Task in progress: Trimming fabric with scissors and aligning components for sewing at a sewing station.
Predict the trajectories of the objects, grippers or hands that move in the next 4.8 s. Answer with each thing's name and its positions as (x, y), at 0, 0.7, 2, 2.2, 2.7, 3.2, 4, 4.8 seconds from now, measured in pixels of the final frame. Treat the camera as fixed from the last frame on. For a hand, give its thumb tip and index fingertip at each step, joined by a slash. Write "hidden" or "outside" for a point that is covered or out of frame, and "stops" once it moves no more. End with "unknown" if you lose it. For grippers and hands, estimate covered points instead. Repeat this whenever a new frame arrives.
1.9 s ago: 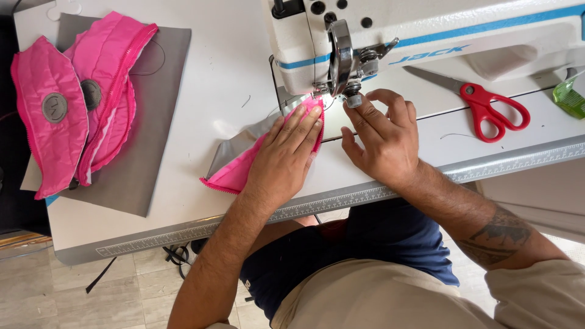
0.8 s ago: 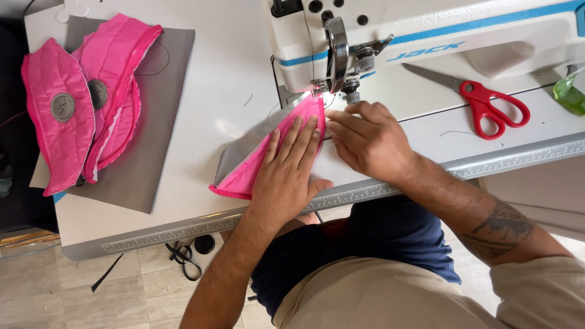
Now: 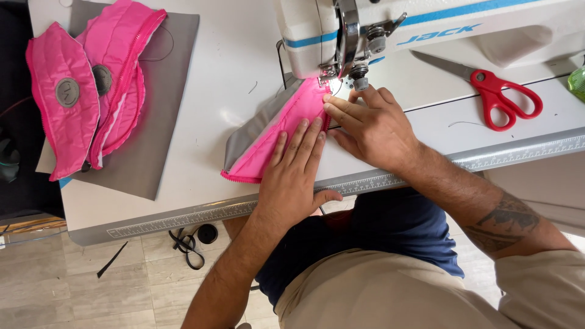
pink zippered fabric panel with silver lining: (272, 131) (280, 125) (292, 112) (295, 107) (296, 102) (296, 97) (295, 91) (287, 83)
left hand: (348, 203)/(323, 133) (355, 200)/(325, 133) (368, 198)/(330, 138) (361, 201)/(324, 143) (366, 196)/(330, 137) (359, 195)/(327, 141) (366, 185)/(330, 134) (362, 174)/(329, 122)
right hand: (330, 131)/(322, 106) (329, 132)/(321, 107) (335, 126)/(321, 105) (334, 131)/(319, 115) (333, 129)/(320, 105) (335, 133)/(321, 118) (330, 127)/(325, 115) (332, 119)/(325, 109)

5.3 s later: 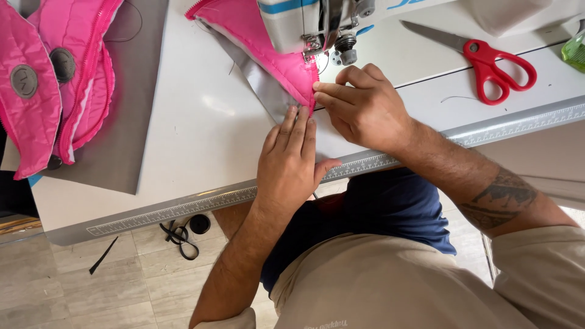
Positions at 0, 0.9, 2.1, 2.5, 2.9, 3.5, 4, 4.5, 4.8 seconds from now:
pink zippered fabric panel with silver lining: (262, 51) (250, 44) (242, 33) (242, 27) (242, 23) (249, 89) (306, 145) (308, 137) (309, 135)
left hand: (345, 161)/(311, 120) (334, 128)/(310, 89) (308, 96)/(303, 66) (305, 88)/(301, 63) (292, 64)/(291, 58) (213, 83)/(213, 79) (284, 148)/(273, 126) (324, 138)/(298, 86) (327, 145)/(297, 85)
right hand: (325, 104)/(310, 94) (327, 95)/(316, 88) (325, 97)/(314, 84) (326, 101)/(319, 93) (325, 98)/(320, 90) (353, 81)/(347, 86) (357, 93)/(354, 92) (323, 128)/(309, 109) (322, 129)/(310, 111)

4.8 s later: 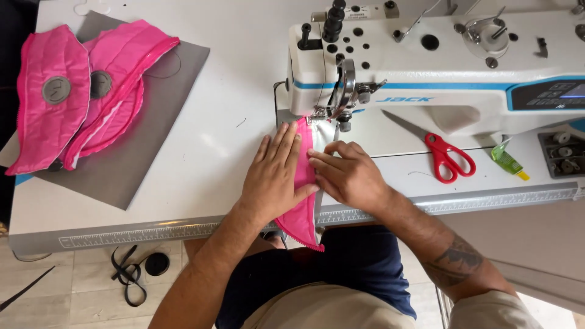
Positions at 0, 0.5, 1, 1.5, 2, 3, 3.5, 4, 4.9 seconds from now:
pink zippered fabric panel with silver lining: (302, 178) (302, 172) (299, 159) (299, 144) (298, 141) (288, 129) (286, 123) (286, 118) (280, 91)
left hand: (314, 190)/(298, 138) (314, 180)/(298, 128) (326, 208)/(298, 150) (324, 194)/(297, 138) (323, 194)/(294, 135) (323, 223)/(302, 170) (325, 222)/(301, 170) (322, 210)/(300, 162) (315, 166)/(296, 128)
right hand: (315, 174)/(307, 158) (314, 168)/(307, 149) (316, 174)/(311, 164) (316, 170)/(310, 156) (321, 175)/(312, 160) (318, 195)/(312, 181) (317, 200)/(312, 187) (315, 192)/(311, 177) (316, 172)/(311, 149)

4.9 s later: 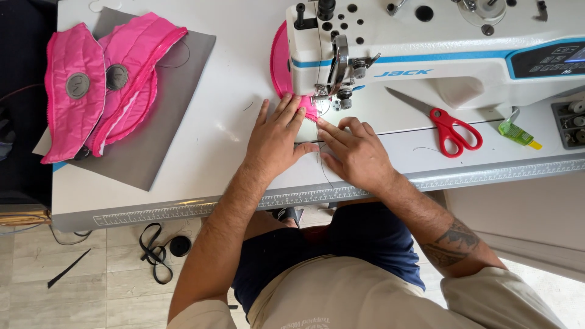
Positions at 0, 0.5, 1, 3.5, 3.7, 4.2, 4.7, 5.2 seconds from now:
pink zippered fabric panel with silver lining: (285, 75) (284, 72) (281, 62) (160, 119) (153, 123) (162, 125) (204, 128) (212, 124)
red-handled scissors: (440, 117) (440, 117) (440, 117) (440, 117) (436, 126) (363, 206) (294, 206) (308, 208)
left hand: (322, 147)/(303, 110) (321, 145)/(303, 107) (320, 134)/(302, 99) (186, 153)/(120, 145) (188, 164)/(135, 154) (200, 173)/(156, 161) (222, 175)/(183, 158) (226, 176)/(187, 159)
right hand: (323, 152)/(318, 130) (336, 137)/(340, 112) (333, 138)/(339, 109) unknown

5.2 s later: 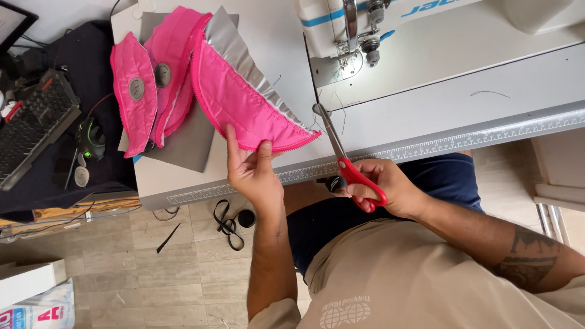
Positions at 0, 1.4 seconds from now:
pink zippered fabric panel with silver lining: (244, 93) (223, 114)
red-handled scissors: (345, 164) (350, 149)
left hand: (265, 142)/(227, 130) (253, 153)/(209, 149)
right hand: (346, 192)/(344, 184) (360, 155)/(362, 140)

